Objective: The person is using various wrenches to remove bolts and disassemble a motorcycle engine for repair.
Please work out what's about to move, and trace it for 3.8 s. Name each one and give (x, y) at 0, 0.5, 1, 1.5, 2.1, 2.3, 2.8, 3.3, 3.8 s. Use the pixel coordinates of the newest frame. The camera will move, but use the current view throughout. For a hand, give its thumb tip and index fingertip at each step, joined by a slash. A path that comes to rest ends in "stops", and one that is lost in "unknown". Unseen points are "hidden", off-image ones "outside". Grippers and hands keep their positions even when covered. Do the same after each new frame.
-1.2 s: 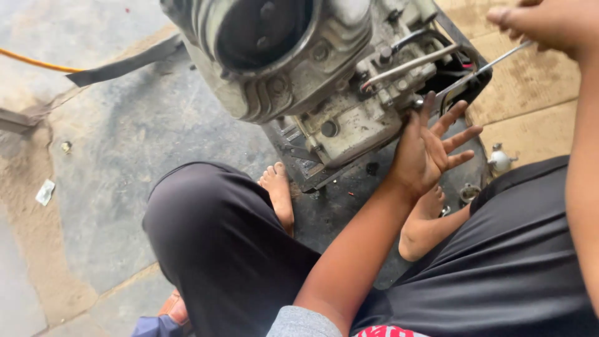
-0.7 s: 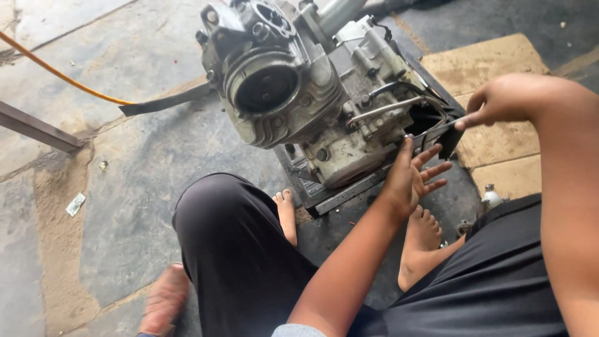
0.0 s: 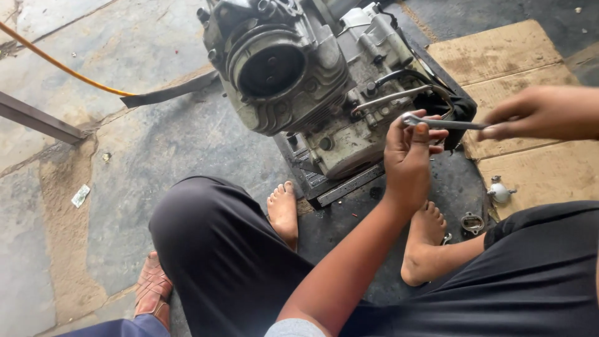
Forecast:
silver offset ring wrench: (461, 124) (420, 109) (432, 102) (433, 109) (428, 127) (434, 133) (430, 113) (433, 105) (426, 106)
left hand: (421, 127)/(421, 113) (389, 97)/(384, 92) (358, 135)/(356, 119) (342, 147)/(350, 123) (344, 151)/(356, 123) (341, 157)/(355, 128) (346, 156)/(356, 128) (346, 163)/(359, 130) (346, 164)/(355, 127)
right hand: (486, 139)/(482, 139) (410, 113)/(407, 124) (395, 122)/(413, 113) (411, 131)/(417, 115) (401, 139)/(406, 131) (411, 144)/(416, 134) (411, 135)/(424, 117) (395, 125)/(408, 113) (390, 116)/(400, 112)

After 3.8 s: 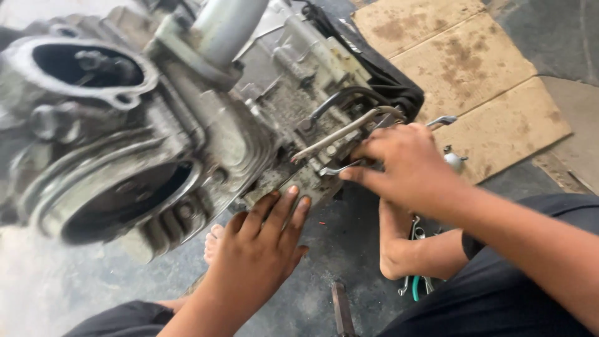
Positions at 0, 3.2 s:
silver offset ring wrench: (388, 147) (365, 18)
right hand: (345, 171)/(355, 156) (341, 10)/(336, 47)

